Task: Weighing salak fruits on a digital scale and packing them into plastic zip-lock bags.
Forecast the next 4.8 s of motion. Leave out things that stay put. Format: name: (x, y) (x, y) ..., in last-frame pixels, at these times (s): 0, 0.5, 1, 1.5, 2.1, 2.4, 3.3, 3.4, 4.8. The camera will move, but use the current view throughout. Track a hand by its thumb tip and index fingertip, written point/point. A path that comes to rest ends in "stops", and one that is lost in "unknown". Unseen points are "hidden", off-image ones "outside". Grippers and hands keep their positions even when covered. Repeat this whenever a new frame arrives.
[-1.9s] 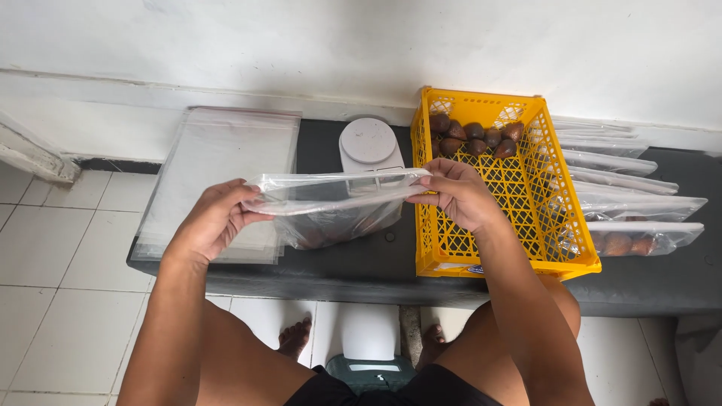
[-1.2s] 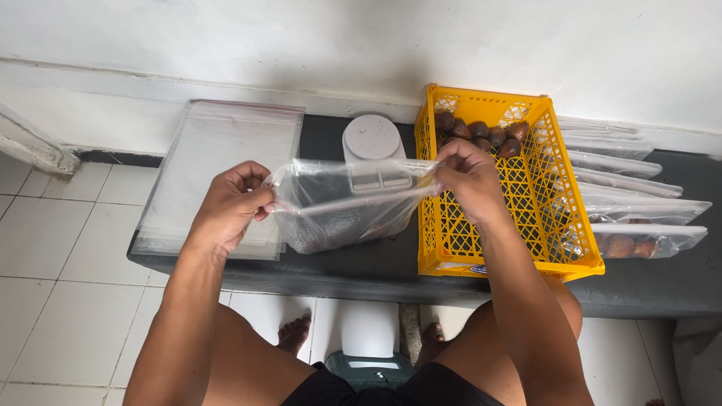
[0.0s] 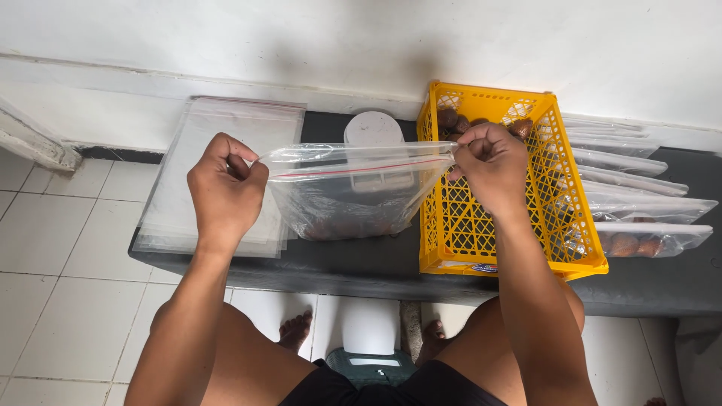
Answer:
clear zip-lock bag holding three salak fruits: (352, 189) (354, 188) (352, 190) (333, 178) (260, 103) (275, 168) (295, 184) stops
left hand: (252, 171)/(252, 163) (256, 161)/(256, 160) (266, 170)/(257, 154) (204, 135)/(215, 136) (135, 97)/(158, 96) (208, 220)/(217, 221) (285, 260)/(268, 244) (307, 264)/(300, 247) (316, 238)/(316, 235)
right hand: (460, 152)/(458, 143) (463, 151)/(454, 156) (450, 163)/(450, 157) (465, 115)/(458, 116) (353, 53)/(355, 46) (365, 199)/(364, 196) (363, 242)/(370, 233) (361, 244)/(368, 234) (368, 240)/(367, 234)

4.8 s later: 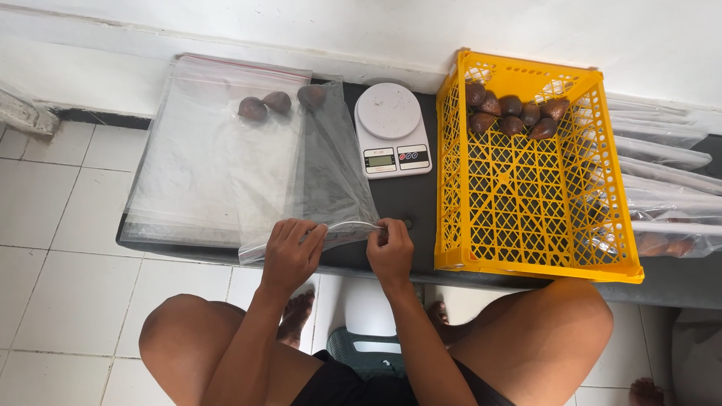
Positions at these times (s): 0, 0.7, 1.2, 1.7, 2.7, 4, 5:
clear zip-lock bag holding three salak fruits: (302, 167) (305, 167) (298, 168) (288, 101) (266, 120) (293, 164) (289, 163)
left hand: (326, 233)/(326, 230) (268, 245)/(254, 241) (249, 259)/(246, 260) (147, 77)/(134, 87) (178, 171)/(184, 172) (282, 142)/(261, 122) (286, 198)/(262, 179)
right hand: (381, 231)/(380, 226) (387, 234)/(387, 224) (380, 219)/(381, 210) (421, 31)/(415, 20) (382, 119)/(375, 113) (289, 141)/(293, 112) (331, 224)/(344, 191)

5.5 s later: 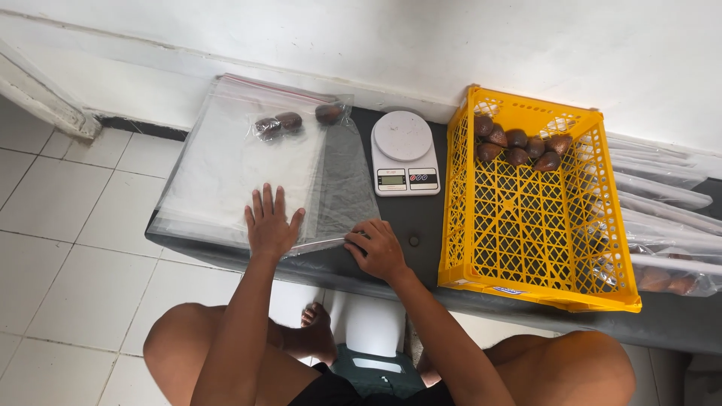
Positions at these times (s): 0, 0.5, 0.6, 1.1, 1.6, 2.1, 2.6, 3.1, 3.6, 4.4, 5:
left hand: (302, 209)/(280, 190) (329, 247)/(312, 224) (324, 255)/(319, 240) (320, 243)/(317, 235) (315, 242)/(318, 239) (278, 238)/(279, 240) (278, 248)/(287, 240) (279, 241)/(283, 238) (268, 237)/(271, 232) (314, 254)/(303, 227) (295, 231)/(295, 232)
right hand: (345, 244)/(348, 239) (345, 239)/(347, 237) (342, 242)/(346, 237) (348, 238)/(351, 239) (351, 237)/(350, 238) (353, 221)/(355, 219) (356, 226)/(353, 230) (353, 220)/(353, 222) (359, 215)/(355, 219) (352, 238)/(350, 221) (352, 214)/(354, 216)

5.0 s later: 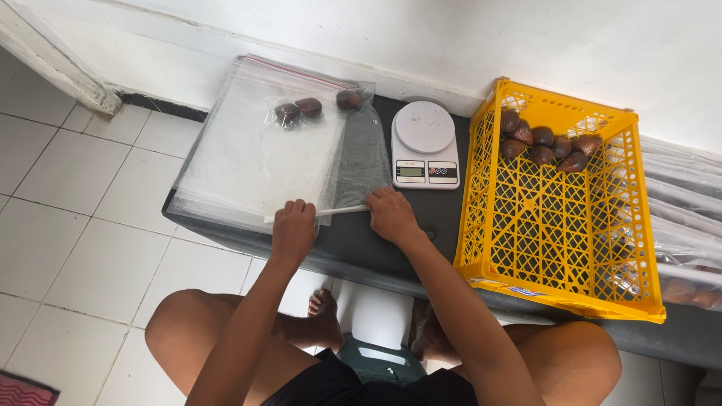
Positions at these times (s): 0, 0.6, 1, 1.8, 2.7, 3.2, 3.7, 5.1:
left hand: (309, 218)/(310, 218) (284, 220)/(285, 215) (280, 211)/(283, 208) (325, 226)/(310, 200) (294, 206)/(296, 205) (286, 205)/(292, 202) (291, 207)/(296, 201) (293, 200)/(289, 194)
right hand: (369, 204)/(369, 207) (379, 205)/(373, 204) (376, 194)/(374, 192) (368, 206)/(361, 196) (368, 195)/(364, 195) (368, 199)/(358, 196) (372, 196)/(363, 195) (360, 201)/(356, 199)

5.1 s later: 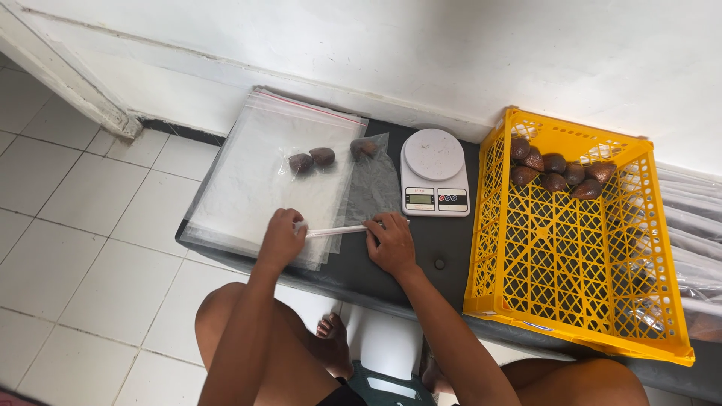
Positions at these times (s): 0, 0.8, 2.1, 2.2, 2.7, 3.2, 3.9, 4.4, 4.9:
left hand: (303, 227)/(300, 221) (279, 156)/(278, 157) (317, 241)/(320, 232) (317, 241)/(320, 231) (317, 236)/(320, 229) (345, 253)/(332, 223) (349, 246)/(329, 232) (309, 239)/(310, 235) (296, 204)/(297, 208)
right hand: (370, 229)/(366, 227) (369, 229)/(366, 226) (370, 229)/(366, 228) (370, 229)/(365, 228) (371, 231)/(365, 226) (355, 240)/(358, 216) (362, 251)/(371, 225) (389, 230)/(381, 225) (394, 198)/(390, 198)

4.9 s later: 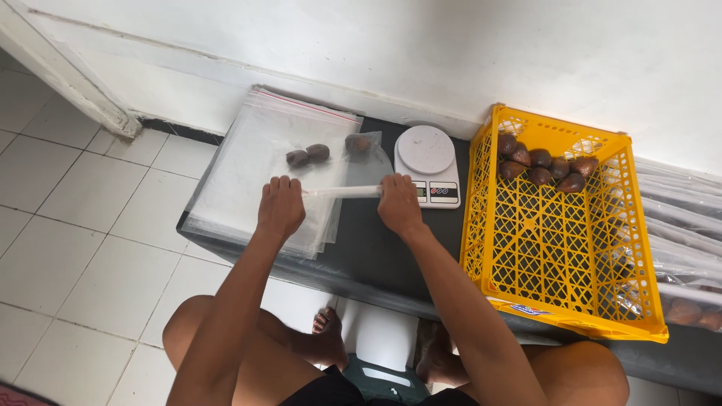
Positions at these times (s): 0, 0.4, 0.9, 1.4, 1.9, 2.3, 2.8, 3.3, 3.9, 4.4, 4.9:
clear zip-lock bag holding three salak fruits: (333, 168) (333, 182) (331, 182) (330, 179) (329, 176) (328, 175) (329, 176) (327, 178) (329, 183) stops
left hand: (293, 194)/(294, 197) (288, 216)/(294, 215) (294, 227)/(297, 222) (299, 211)/(300, 210) (303, 212)/(303, 213) (305, 207)/(302, 210) (314, 208)/(314, 204) (310, 209)/(310, 205) stops
right hand: (386, 188)/(383, 188) (381, 210)/(383, 211) (360, 220)/(360, 219) (361, 210)/(357, 211) (357, 203)/(356, 205) (359, 203)/(351, 202) (363, 198)/(353, 197) (358, 204)/(348, 203) (356, 204)/(350, 204) (356, 205)/(353, 204) (351, 208)/(351, 205)

